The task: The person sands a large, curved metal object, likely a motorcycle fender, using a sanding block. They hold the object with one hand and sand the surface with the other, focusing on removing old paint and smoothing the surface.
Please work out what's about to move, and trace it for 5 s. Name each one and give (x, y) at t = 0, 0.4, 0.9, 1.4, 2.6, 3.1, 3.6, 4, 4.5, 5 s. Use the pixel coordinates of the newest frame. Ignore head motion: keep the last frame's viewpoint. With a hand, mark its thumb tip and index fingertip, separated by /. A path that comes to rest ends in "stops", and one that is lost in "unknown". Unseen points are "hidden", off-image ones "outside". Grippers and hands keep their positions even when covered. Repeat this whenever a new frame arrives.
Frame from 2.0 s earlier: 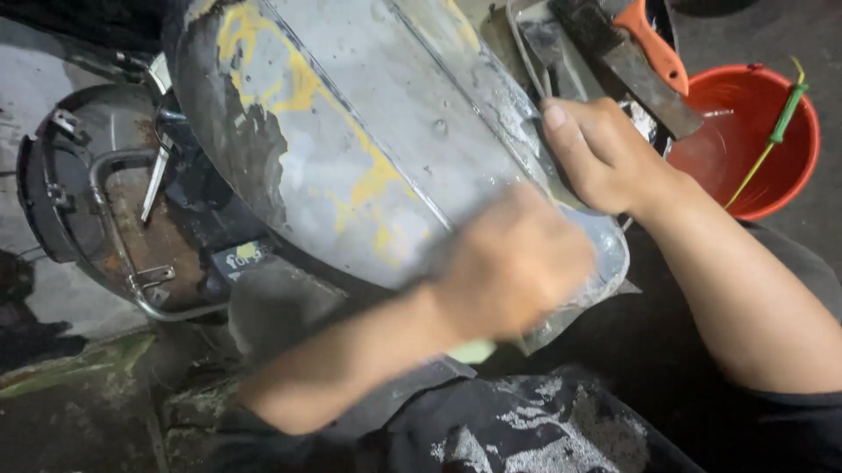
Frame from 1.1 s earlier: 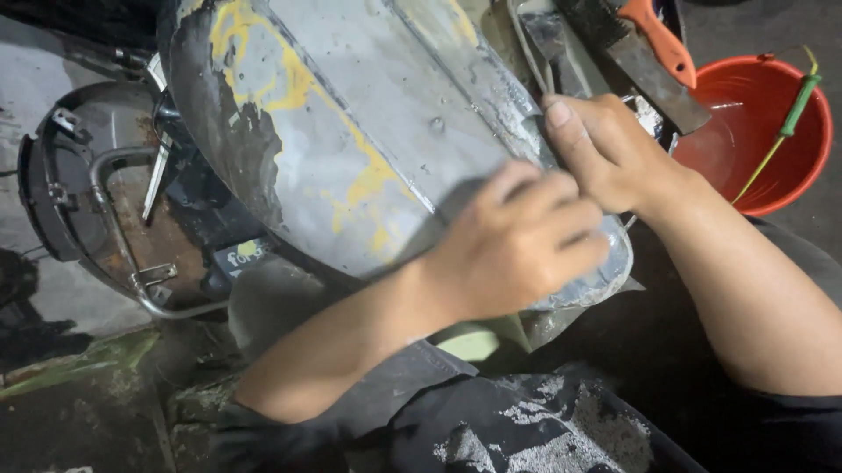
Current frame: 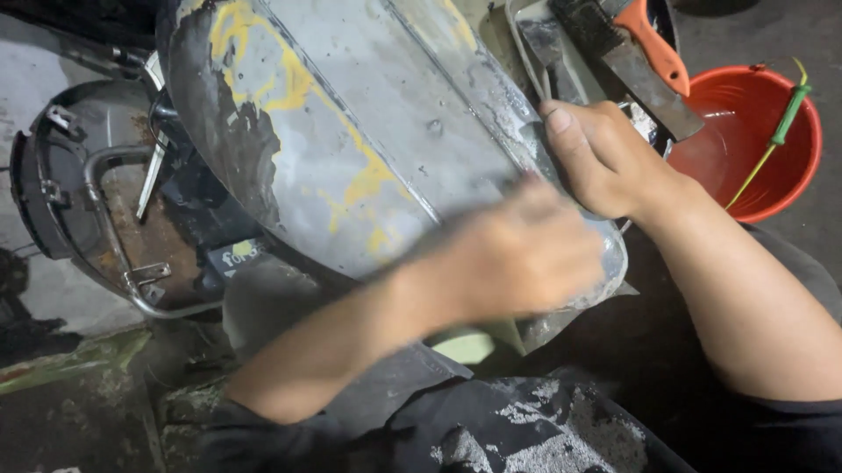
dark red sanding block: (537, 191) (464, 143) (506, 236) (454, 197) (509, 265) (408, 173) (410, 125) (403, 109) (485, 159) (457, 93)
left hand: (585, 253)/(573, 257) (513, 159)/(522, 193) (545, 259)/(530, 289) (511, 221)/(508, 243) (529, 310)/(503, 338) (450, 209)/(451, 214) (462, 160)/(472, 164) (438, 145)/(471, 139) (547, 199)/(516, 230) (492, 91)/(463, 94)
right hand: (552, 120)/(568, 153) (559, 126)/(571, 155) (555, 120)/(571, 151) (551, 128)/(575, 157) (552, 140)/(556, 161) (550, 145)/(565, 163) (550, 140)/(568, 164) (554, 144)/(567, 164) (559, 147)/(576, 169) (575, 151)/(547, 164)

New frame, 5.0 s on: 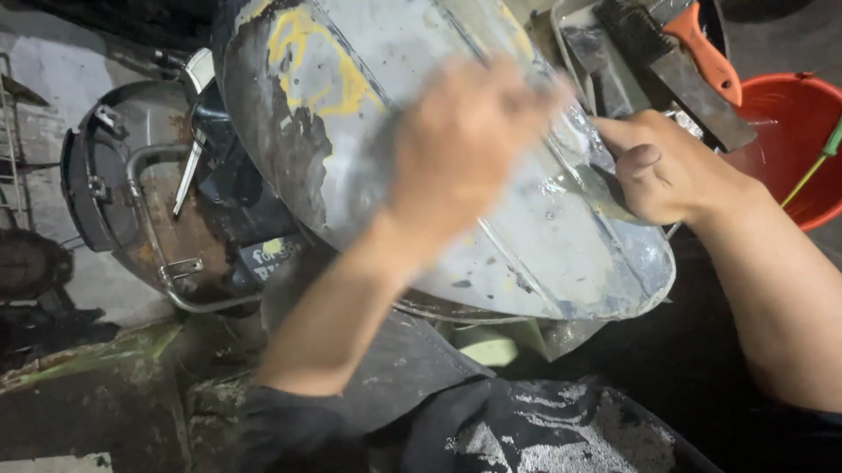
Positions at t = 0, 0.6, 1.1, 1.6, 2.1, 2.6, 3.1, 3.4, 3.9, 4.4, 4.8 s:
dark red sanding block: (520, 99) (505, 150) (434, 148) (476, 188) (378, 129) (413, 164) (430, 177) (431, 177) (449, 196) (461, 207) (490, 236)
left hand: (563, 98)/(521, 99) (507, 158)/(534, 159) (442, 160)/(460, 199) (514, 223)/(501, 241) (428, 159)/(423, 154) (466, 218)/(450, 200) (475, 230)/(461, 211) (478, 228)/(474, 216) (497, 239)/(482, 242) (501, 235)/(498, 262) (528, 280)/(523, 291)
right hand: (634, 158)/(593, 170) (564, 197)/(590, 176) (566, 187)/(590, 178) (568, 183)/(603, 180) (575, 186)/(613, 185) (577, 183)/(621, 182) (579, 182)/(620, 182) (578, 182)/(622, 184) stops

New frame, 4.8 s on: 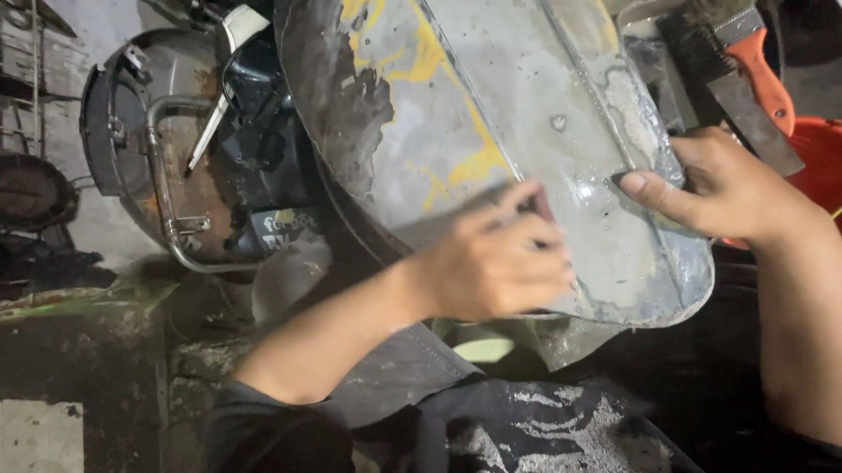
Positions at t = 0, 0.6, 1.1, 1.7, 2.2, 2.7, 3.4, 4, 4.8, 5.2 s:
grey curved metal fender with yellow patches: (492, 137) (492, 140) (491, 139) (498, 150) (503, 148) (509, 145) (511, 148) (503, 143) (495, 133) (493, 138)
dark red sanding block: (545, 226) (439, 118) (440, 122) (385, 123) (360, 175) (388, 216) (389, 213) (446, 240) (437, 144) (476, 153)
left hand: (579, 274)/(572, 284) (498, 162)/(485, 167) (503, 160)/(500, 169) (439, 148)/(426, 158) (413, 210)/(402, 210) (431, 248)/(422, 244) (444, 259)/(435, 256) (486, 279)/(475, 274) (500, 175)/(480, 191) (525, 198)/(521, 205)
right hand: (629, 185)/(679, 195) (630, 184)/(700, 189) (630, 181)/(697, 184) (636, 183)/(675, 196) (637, 174)/(687, 191) (641, 169)/(689, 191) (643, 170)/(669, 191) (643, 172)/(688, 187) (630, 179)/(673, 195) (628, 179)/(694, 186)

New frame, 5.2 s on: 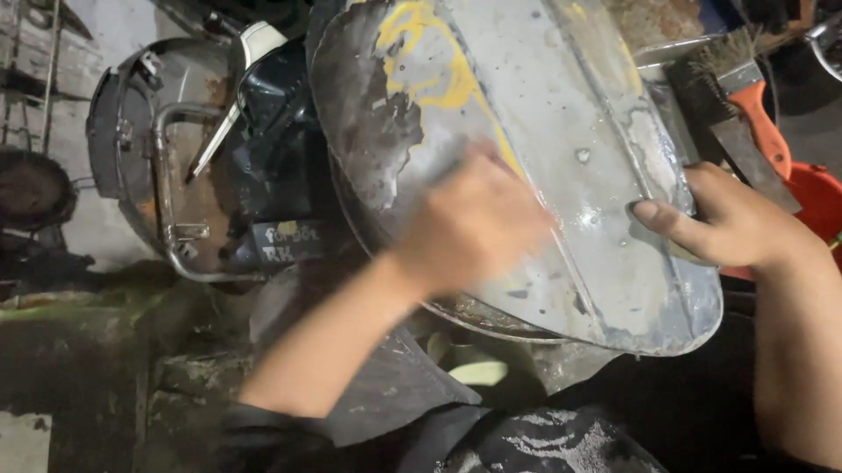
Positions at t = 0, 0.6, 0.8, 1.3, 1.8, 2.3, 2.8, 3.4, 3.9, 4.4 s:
grey curved metal fender with yellow patches: (510, 163) (513, 159) (514, 153) (517, 147) (520, 143) (525, 140) (529, 133) (524, 139) stops
dark red sanding block: (507, 177) (488, 147) (600, 272) (629, 234) (630, 234) (594, 139) (569, 66) (560, 38) stops
left hand: (554, 223)/(547, 229) (558, 194)/(536, 202) (632, 320)/(610, 324) (655, 259)/(643, 279) (662, 277)/(654, 280) (637, 174)/(641, 188) (616, 84)/(578, 85) (592, 59)/(564, 54) stops
right hand: (640, 211)/(702, 221) (643, 205)/(697, 221) (666, 189)/(697, 221) (683, 187)/(705, 218) (692, 190)/(702, 225) (695, 193)/(698, 228) (686, 194)/(695, 226) (674, 197)/(686, 226) (634, 244)/(658, 237) (622, 236)/(650, 237)

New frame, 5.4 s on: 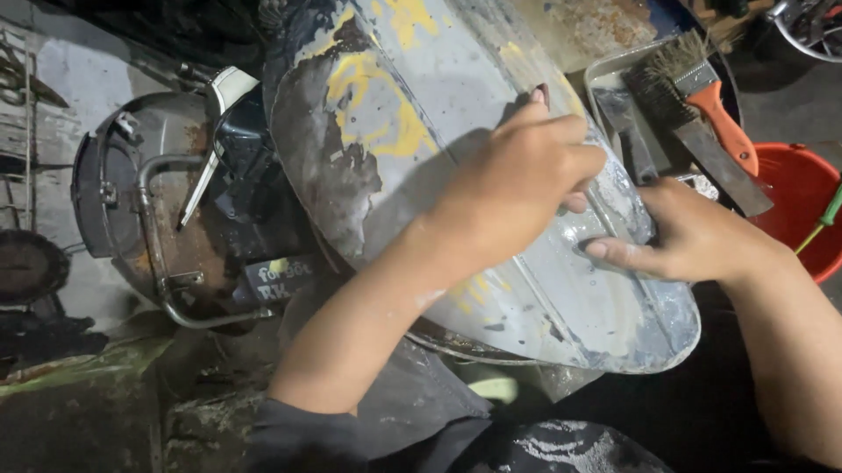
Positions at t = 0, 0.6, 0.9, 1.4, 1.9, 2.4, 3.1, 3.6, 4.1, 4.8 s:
dark red sanding block: (553, 131) (566, 165) (575, 187) (603, 191) (663, 131) (666, 131) (667, 96) (593, 151) (526, 126) (555, 142)
left hand: (568, 193)/(559, 191) (604, 216)/(577, 208) (621, 253)/(608, 237) (588, 200)/(590, 201) (580, 180)/(584, 185) (523, 155)/(516, 145) (536, 139)/(535, 124) (599, 176)/(612, 143) (515, 122)/(528, 121) (570, 168)/(559, 144)
right hand: (592, 259)/(651, 245) (597, 271)/(600, 181) (604, 277)/(608, 133) (618, 213)/(618, 187) (671, 149)/(676, 125) (660, 174)/(639, 144) (680, 132)/(690, 107) (596, 163)/(612, 143) (580, 181)/(599, 76) (555, 263)/(594, 120)

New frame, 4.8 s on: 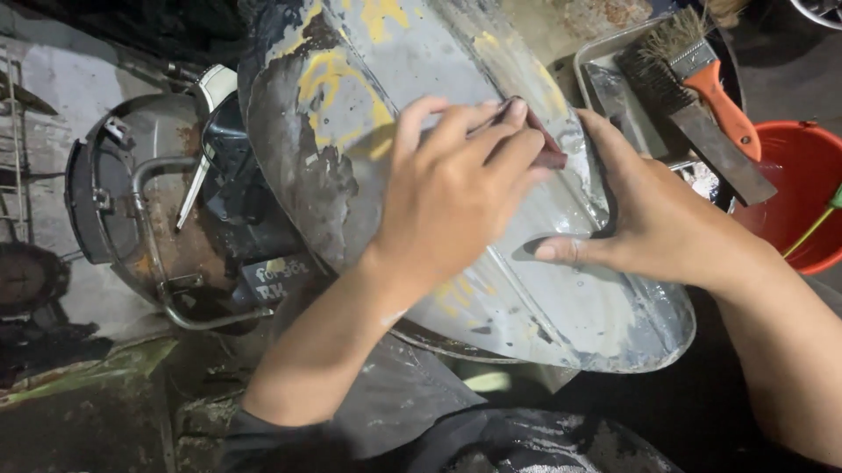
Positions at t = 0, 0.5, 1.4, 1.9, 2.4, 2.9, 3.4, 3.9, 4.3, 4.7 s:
dark red sanding block: (531, 137) (489, 93) (493, 115) (484, 121) (471, 126) (472, 122) (474, 97) (510, 99) (465, 108) (508, 140)
left hand: (548, 164)/(535, 139) (530, 138)/(520, 115) (511, 126)/(515, 117) (499, 112)/(506, 128) (523, 125)/(524, 125) (518, 118)/(522, 121) (514, 101)/(523, 112) (526, 112)/(531, 92) (486, 141)/(525, 130) (562, 227)/(562, 215)
right hand: (538, 263)/(579, 108) (539, 263)/(578, 108) (538, 262)/(576, 109) (536, 261)/(575, 109) (537, 267)/(577, 109) (537, 266)/(579, 108) (536, 264)/(577, 110) (570, 195)/(559, 173) (594, 203)/(570, 163) (601, 296)/(561, 145)

